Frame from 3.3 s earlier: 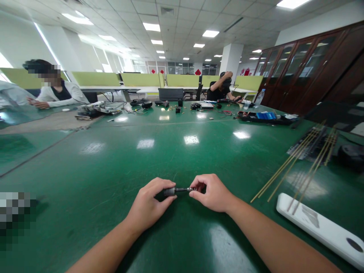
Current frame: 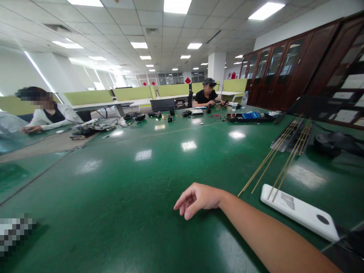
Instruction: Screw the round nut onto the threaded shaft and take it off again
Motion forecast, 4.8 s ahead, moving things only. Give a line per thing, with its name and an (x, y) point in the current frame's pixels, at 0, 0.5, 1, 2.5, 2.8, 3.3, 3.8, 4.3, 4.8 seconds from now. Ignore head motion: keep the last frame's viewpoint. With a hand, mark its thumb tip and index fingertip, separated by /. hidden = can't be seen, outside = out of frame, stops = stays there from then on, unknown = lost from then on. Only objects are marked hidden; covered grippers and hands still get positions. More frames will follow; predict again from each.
gray round metal nut: hidden hidden (129, 210) (169, 198) stops
dark threaded shaft: hidden hidden (132, 209) (181, 196) stops
right hand: (189, 222)/(176, 209) (190, 223)/(175, 209) (183, 204)/(178, 193) (178, 200)/(176, 197) stops

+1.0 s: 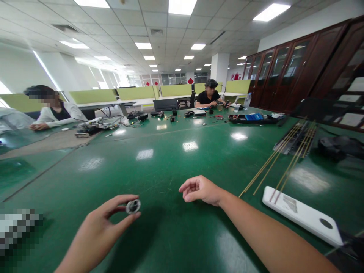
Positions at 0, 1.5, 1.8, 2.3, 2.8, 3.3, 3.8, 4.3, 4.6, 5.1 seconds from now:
gray round metal nut: (133, 207) (172, 197) (172, 197) (171, 197) (170, 197) (170, 197) (170, 196) stops
dark threaded shaft: (135, 206) (183, 195) (183, 195) (182, 195) (181, 195) (181, 195) (181, 194) stops
left hand: (138, 213)/(136, 197) (174, 200)/(176, 191) (173, 201)/(176, 191) (173, 201)/(176, 191) (172, 201)/(175, 191) (172, 200)/(175, 190) (172, 200)/(174, 190) stops
right hand: (186, 203)/(180, 192) (180, 199)/(179, 196) (181, 198)/(179, 197) (182, 199)/(179, 197) (182, 198)/(180, 197) (181, 199)/(180, 196) (181, 198)/(181, 196) stops

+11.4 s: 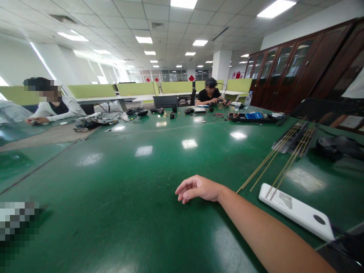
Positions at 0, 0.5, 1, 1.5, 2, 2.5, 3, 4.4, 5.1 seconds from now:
gray round metal nut: hidden hidden (143, 199) (168, 193) (169, 192) (168, 192) (169, 194) (168, 193) (166, 192)
dark threaded shaft: hidden hidden (150, 196) (178, 190) (180, 190) (180, 190) (181, 192) (179, 191) (178, 190)
right hand: (184, 198)/(177, 194) (184, 198)/(177, 194) (187, 184)/(181, 180) (182, 198)/(180, 184) (180, 200)/(176, 189) (178, 196)/(174, 190) (178, 196)/(175, 193) (179, 195)/(176, 192) (180, 193)/(178, 191)

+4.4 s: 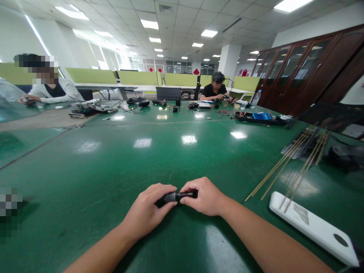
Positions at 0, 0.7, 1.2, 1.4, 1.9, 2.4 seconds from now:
right hand: (183, 201)/(180, 197) (184, 198)/(182, 195) (184, 197)/(183, 194) (184, 197)/(183, 193) (185, 195)/(184, 193) (186, 194)/(185, 191)

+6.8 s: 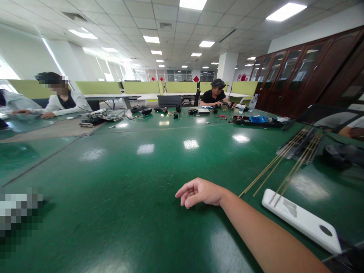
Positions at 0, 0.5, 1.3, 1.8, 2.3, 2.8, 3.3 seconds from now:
gray round metal nut: hidden (135, 190) (169, 187) stops
dark threaded shaft: hidden (137, 189) (180, 187) stops
right hand: (188, 208)/(177, 197) (188, 185)/(184, 175) (182, 192)/(179, 182) (181, 191)/(176, 187) stops

